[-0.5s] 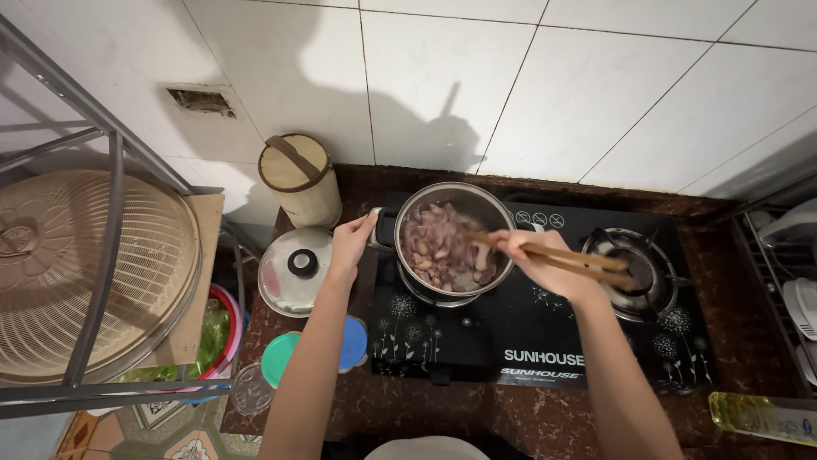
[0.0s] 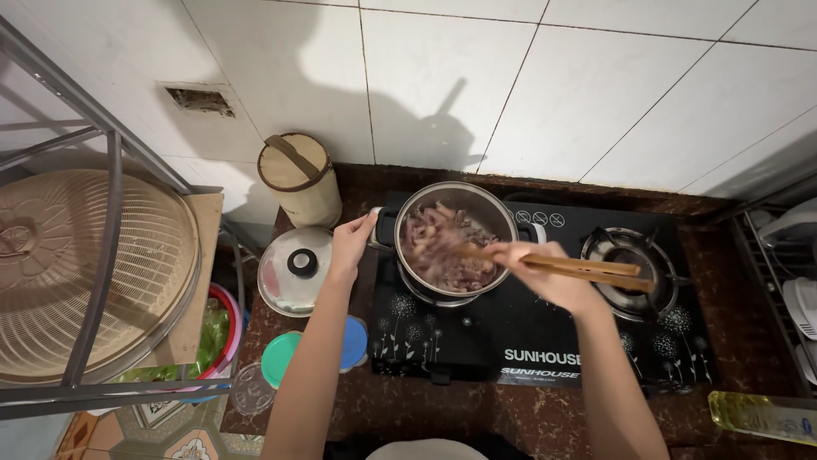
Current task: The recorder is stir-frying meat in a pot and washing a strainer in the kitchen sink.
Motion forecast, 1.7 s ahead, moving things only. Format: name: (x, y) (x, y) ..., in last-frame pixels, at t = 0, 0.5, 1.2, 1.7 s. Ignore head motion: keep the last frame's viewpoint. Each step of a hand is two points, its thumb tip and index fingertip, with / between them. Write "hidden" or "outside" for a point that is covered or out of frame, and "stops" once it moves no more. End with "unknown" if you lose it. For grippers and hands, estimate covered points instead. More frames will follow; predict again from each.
long wooden chopsticks: (559, 266) (596, 252) (552, 258) (564, 256)
right hand: (502, 268)/(511, 279) (529, 260)/(559, 272) (505, 248)/(517, 261) (503, 254)/(522, 267)

